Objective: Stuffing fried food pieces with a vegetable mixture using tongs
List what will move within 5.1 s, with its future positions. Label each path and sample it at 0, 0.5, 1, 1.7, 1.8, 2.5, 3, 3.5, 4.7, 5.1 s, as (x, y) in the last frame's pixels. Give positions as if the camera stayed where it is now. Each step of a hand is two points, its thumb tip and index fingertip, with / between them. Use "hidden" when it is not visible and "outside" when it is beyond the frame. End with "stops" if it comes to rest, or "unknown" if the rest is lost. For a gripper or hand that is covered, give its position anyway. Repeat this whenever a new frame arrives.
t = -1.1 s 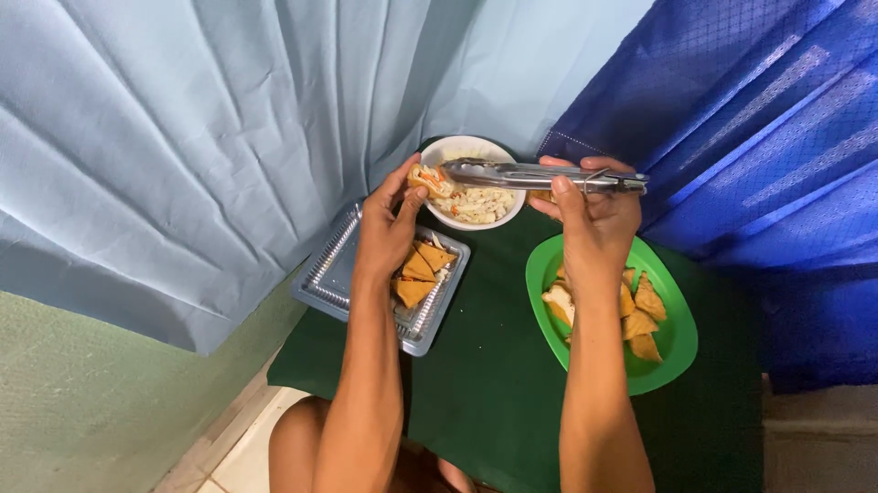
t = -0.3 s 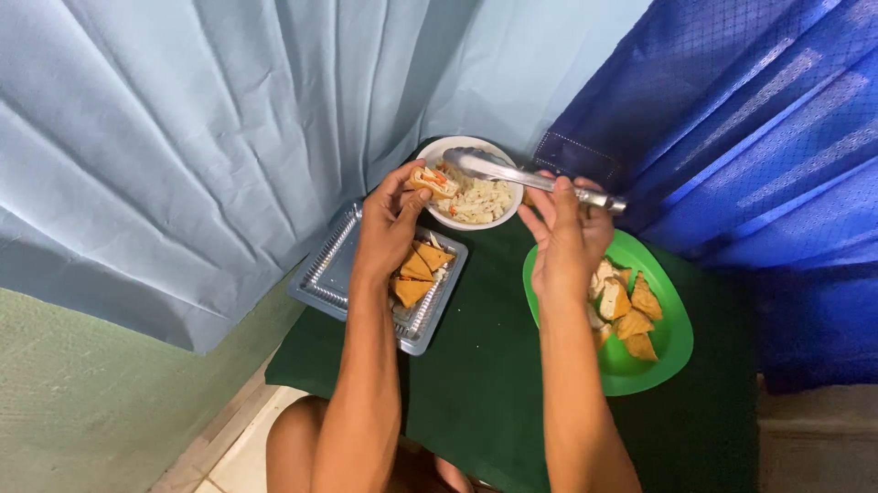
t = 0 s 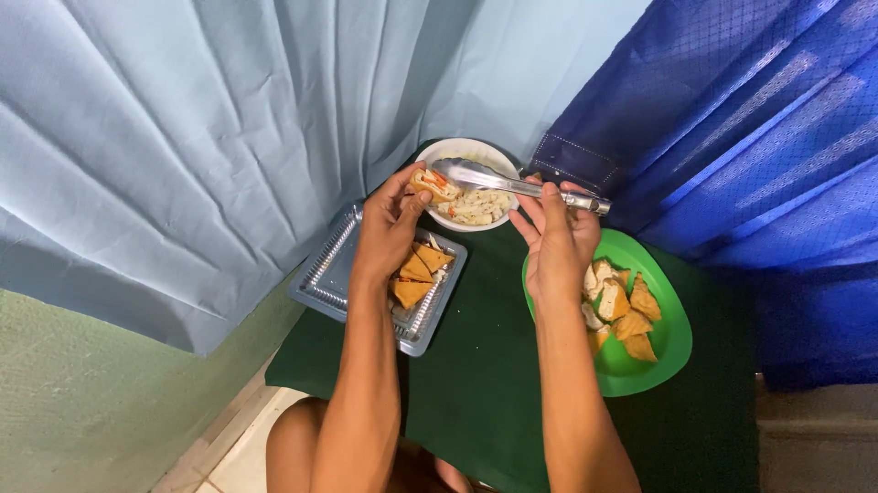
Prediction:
metal tongs: (521, 188) (522, 188) (519, 190) (530, 190) (530, 190) (526, 192) (525, 191) (535, 189) (541, 190) (567, 195)
left hand: (429, 193)/(425, 164) (432, 195)/(428, 169) (432, 194)/(427, 169) (432, 195)/(423, 170) (430, 195)/(423, 171) (432, 196)/(426, 170) (432, 197)/(430, 170) (431, 196)/(429, 172) (430, 195)/(427, 170) (415, 184)/(403, 163)
right hand: (552, 185)/(566, 186) (549, 189)/(571, 183) (554, 187)/(565, 190) (552, 187)/(582, 181) (551, 189)/(580, 181) (562, 186)/(577, 187) (557, 186)/(572, 185) (567, 186)/(587, 182) (572, 186)/(596, 176) (580, 189)/(611, 191)

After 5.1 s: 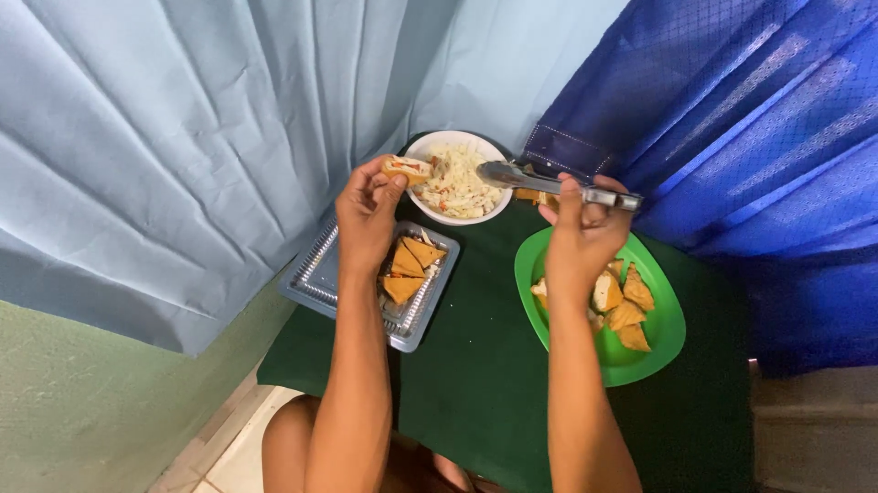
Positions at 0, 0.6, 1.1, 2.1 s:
metal tongs: (558, 186) (547, 182) (555, 183) (525, 180)
right hand: (572, 180)/(603, 181) (563, 182)/(593, 184) (561, 181)/(596, 183) (553, 183)/(580, 179)

